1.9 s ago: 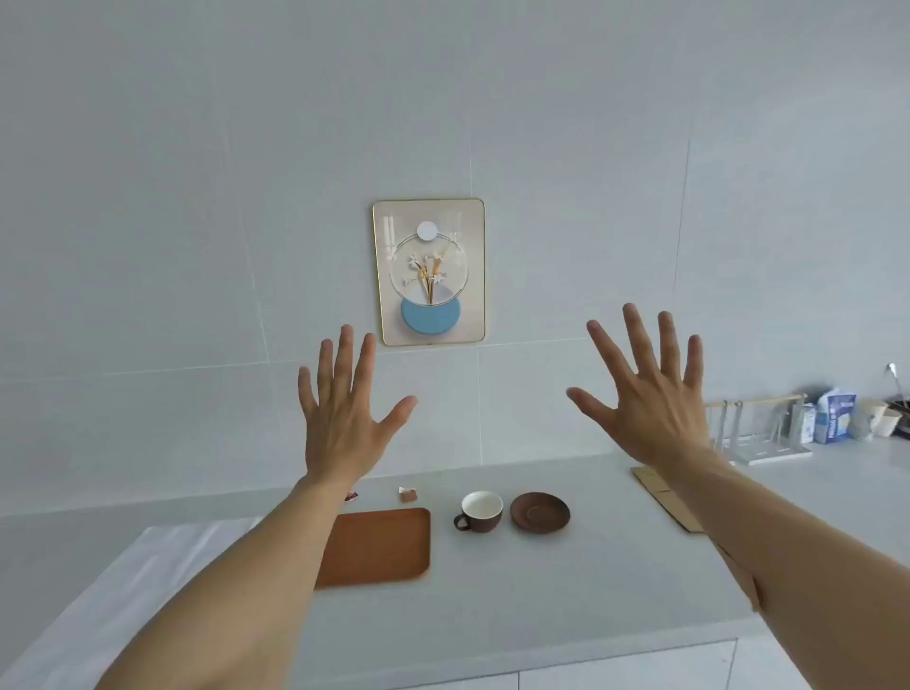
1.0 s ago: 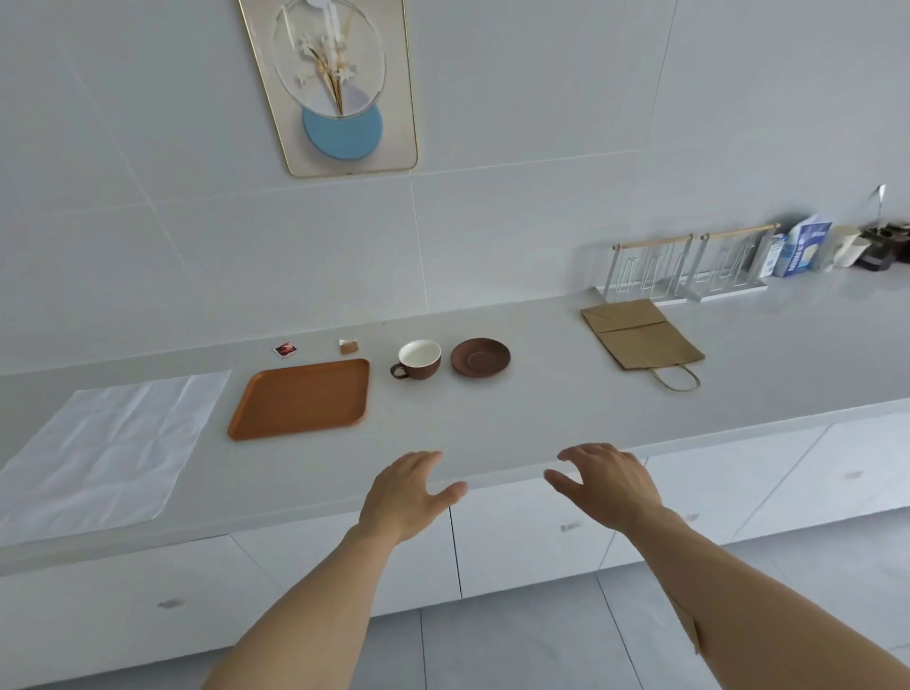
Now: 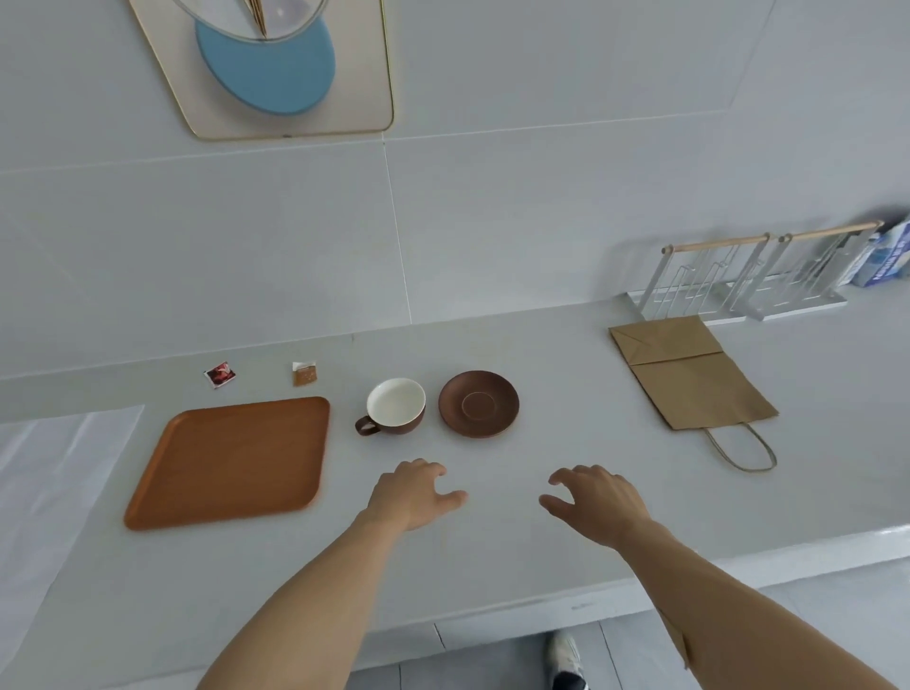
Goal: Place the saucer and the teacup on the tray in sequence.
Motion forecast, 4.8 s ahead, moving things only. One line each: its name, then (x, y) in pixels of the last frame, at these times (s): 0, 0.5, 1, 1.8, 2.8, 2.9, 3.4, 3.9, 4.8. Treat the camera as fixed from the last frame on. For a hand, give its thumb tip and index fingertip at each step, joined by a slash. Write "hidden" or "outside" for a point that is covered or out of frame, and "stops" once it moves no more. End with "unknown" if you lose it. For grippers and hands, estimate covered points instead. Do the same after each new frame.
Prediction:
brown saucer: (479, 404) (479, 404) (479, 404) (479, 402) (488, 409) (488, 410) (446, 446) (291, 565) (192, 501)
left hand: (465, 490)/(442, 467) (487, 451)/(449, 435) (496, 444)/(437, 426) (496, 433)/(429, 419) (503, 440)/(437, 422) (504, 441)/(436, 423) (462, 488)/(382, 463) (320, 623)/(216, 586) (207, 549)/(133, 507)
right hand: (543, 488)/(551, 471) (555, 419)/(549, 392) (532, 424)/(509, 363) (515, 424)/(486, 365) (522, 438)/(497, 377) (522, 440)/(497, 377) (481, 481)/(452, 404) (338, 602)/(318, 491) (225, 539)/(239, 444)

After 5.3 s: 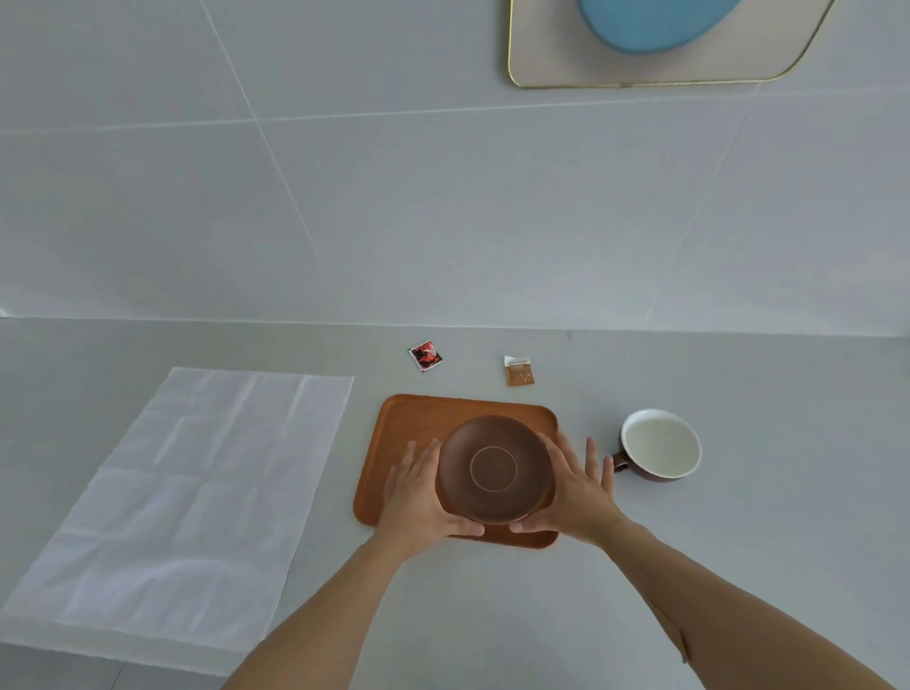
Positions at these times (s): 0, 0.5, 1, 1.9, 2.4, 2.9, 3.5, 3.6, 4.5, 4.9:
brown teacup with white inside: (660, 445) (660, 445) (660, 445) (660, 445) (660, 445) (659, 445) (657, 444) (657, 440) (512, 447) (508, 455)
left hand: (489, 526)/(439, 437) (474, 507)/(460, 419) (478, 509)/(461, 427) (475, 507)/(465, 427) (509, 441)/(509, 427) (628, 464)/(609, 459) (620, 459)/(617, 476) (618, 455)/(615, 474) (467, 454)/(458, 467) (465, 457)/(455, 470)
right hand: (507, 526)/(540, 430) (491, 514)/(556, 442) (494, 515)/(556, 445) (501, 517)/(564, 449) (570, 522)/(610, 487) (627, 529)/(678, 507) stops

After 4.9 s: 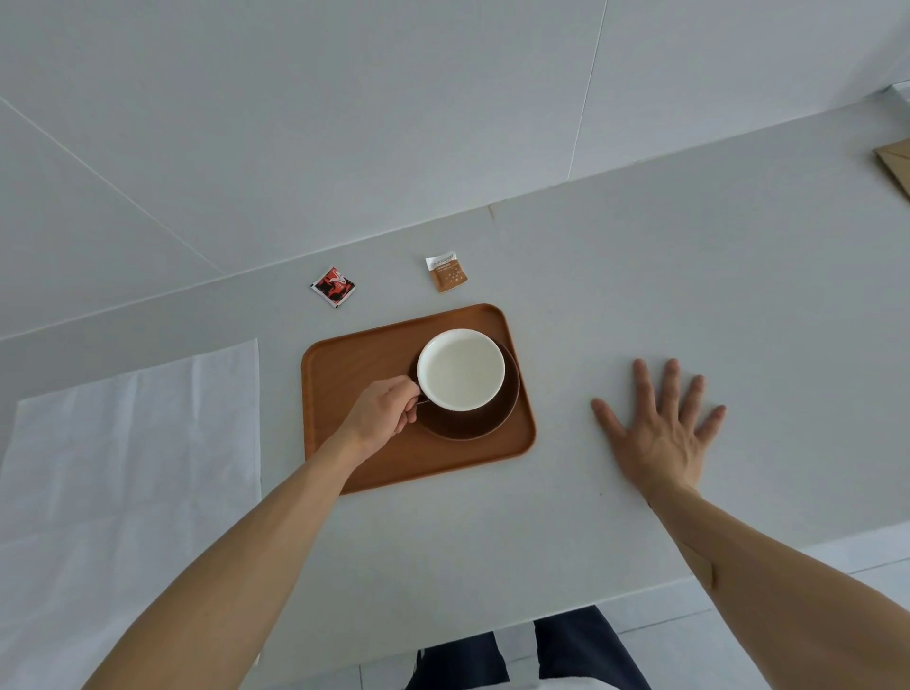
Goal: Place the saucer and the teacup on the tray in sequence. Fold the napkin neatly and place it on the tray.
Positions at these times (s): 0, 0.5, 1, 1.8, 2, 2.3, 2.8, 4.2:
white cloth napkin: (128, 494) (128, 494) (128, 494) (128, 494) (128, 494) (128, 494) (128, 494) (128, 525)
left hand: (413, 391)/(405, 411) (408, 386)/(403, 404) (409, 386)/(411, 398) (323, 545)/(309, 529) (253, 637)/(236, 619) outside outside outside
right hand: (602, 401)/(645, 366) (603, 401)/(646, 367) (601, 402)/(644, 366) (439, 518)/(438, 490) (370, 548)/(362, 506) (287, 625)/(273, 571) outside/(160, 676) outside/(220, 676)

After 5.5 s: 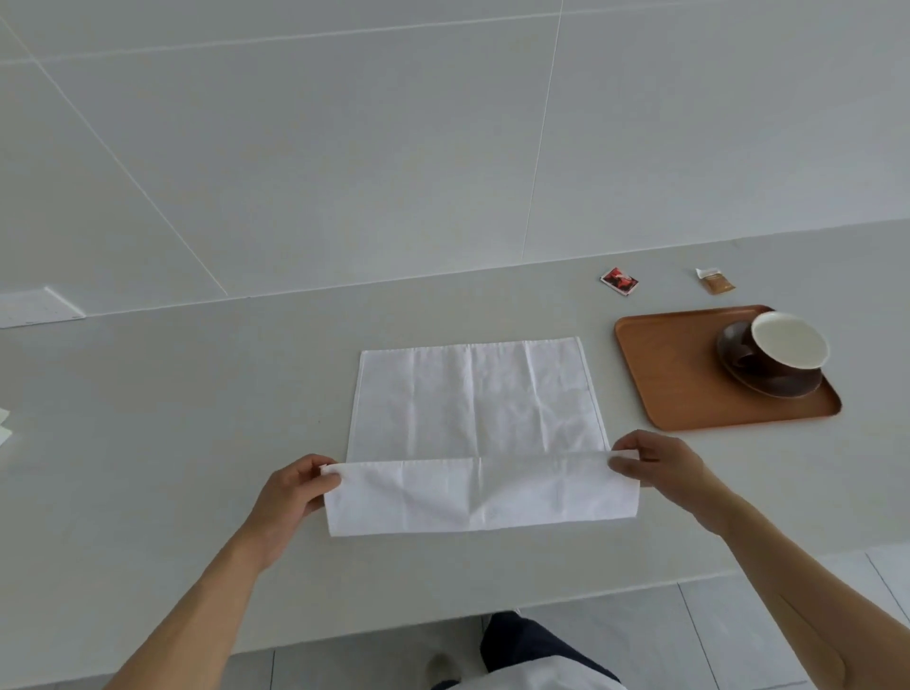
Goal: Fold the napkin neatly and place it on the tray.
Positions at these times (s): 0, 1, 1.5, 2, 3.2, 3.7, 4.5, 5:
white cloth napkin: (479, 441) (478, 402) (478, 405) (476, 400) (476, 400) (476, 406) (513, 385) (525, 394)
left hand: (336, 481)/(341, 479) (358, 349)/(363, 353) (358, 353)/(355, 363) (412, 378)/(409, 367) (378, 404)/(346, 385) (377, 406)/(360, 413) (465, 346)/(455, 353) (583, 368)/(577, 365)
right hand: (610, 466)/(614, 466) (569, 336)/(570, 335) (566, 337)/(570, 338) (530, 363)/(537, 346) (559, 418)/(579, 388) (561, 416)/(580, 385) (588, 433)/(606, 401) (603, 444)/(617, 414)

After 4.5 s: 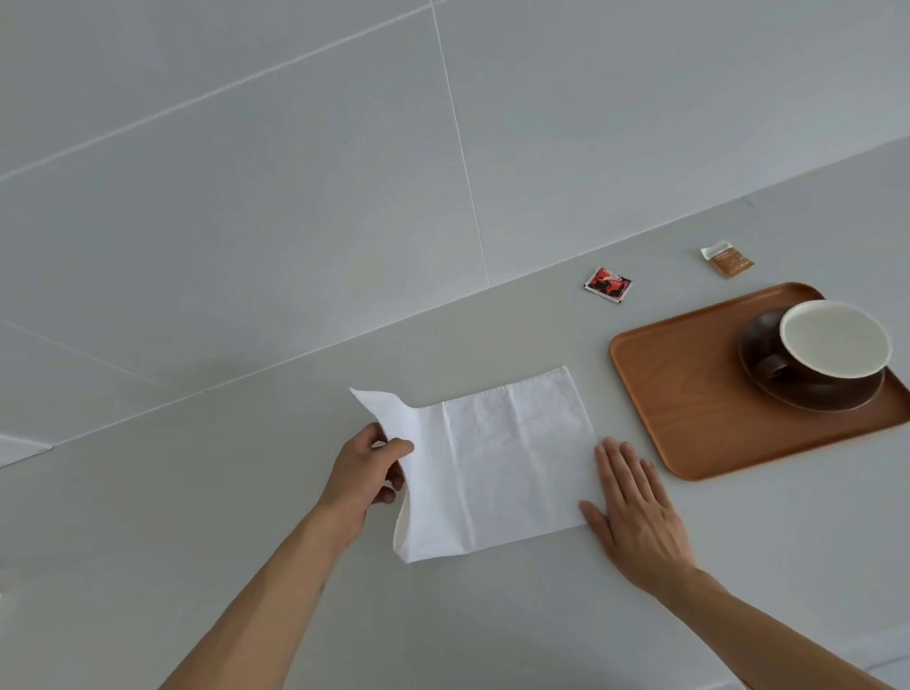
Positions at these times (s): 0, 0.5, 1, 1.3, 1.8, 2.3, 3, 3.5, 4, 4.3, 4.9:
white cloth napkin: (491, 467) (516, 451) (521, 449) (524, 460) stops
left hand: (417, 446)/(411, 449) (573, 424)/(565, 420) (584, 414)/(567, 421) (492, 436)/(485, 424) (528, 452)/(501, 417) (507, 460)/(469, 419) (494, 425)/(470, 390) (504, 497)/(480, 457) (459, 428)/(446, 403) (457, 402)/(447, 375) (457, 400)/(456, 396)
right hand: (592, 501)/(609, 452) (613, 510)/(626, 464) (609, 510)/(625, 460) (628, 511)/(631, 459) (548, 447)/(551, 405) (527, 466)/(536, 420) (512, 418)/(518, 378) (535, 487)/(551, 438) (540, 420)/(550, 387) (536, 396)/(526, 356) (534, 398)/(520, 368)

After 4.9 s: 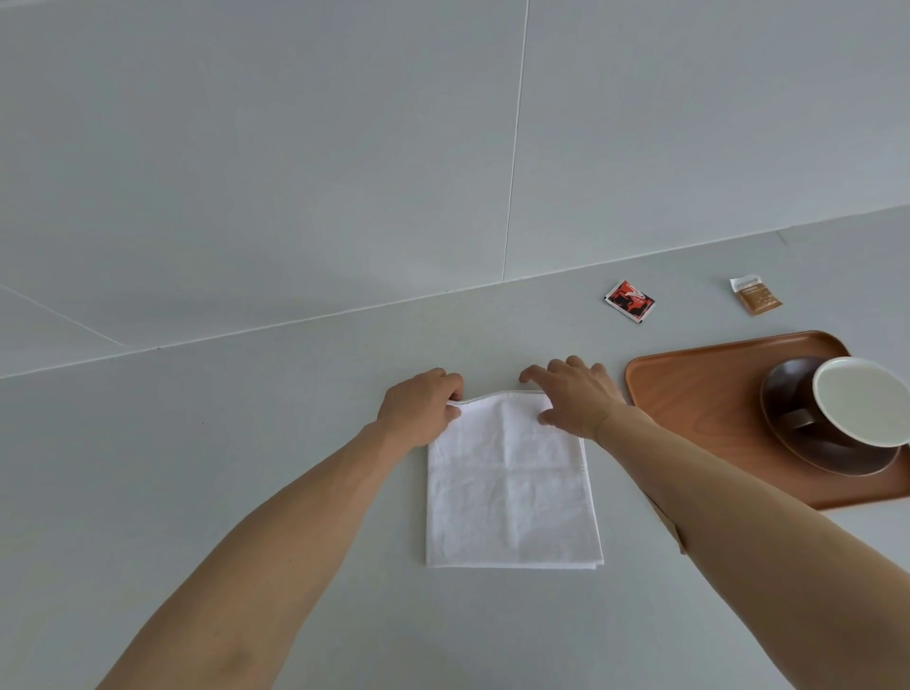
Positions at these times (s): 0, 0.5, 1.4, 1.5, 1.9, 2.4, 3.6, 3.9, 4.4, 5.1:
white cloth napkin: (512, 479) (508, 494) (504, 527) (504, 529) (502, 534) (502, 534) (500, 542) (482, 547) (549, 544) (522, 539)
left hand: (454, 404)/(453, 399) (439, 433)/(440, 429) (437, 578)/(437, 570) (441, 582)/(438, 572) (475, 536)/(473, 519) (467, 533)/(445, 480) (438, 537)/(429, 530) (431, 523)/(419, 513) (544, 530)/(522, 515) (478, 509)/(488, 499)
right hand: (538, 413)/(527, 378) (555, 422)/(546, 414) (573, 581)/(565, 567) (571, 589)/(566, 570) (531, 537)/(521, 505) (531, 521)/(545, 464) (555, 548)/(568, 486) (528, 555)/(548, 492) (555, 572)/(567, 515) (577, 550)/(574, 493)

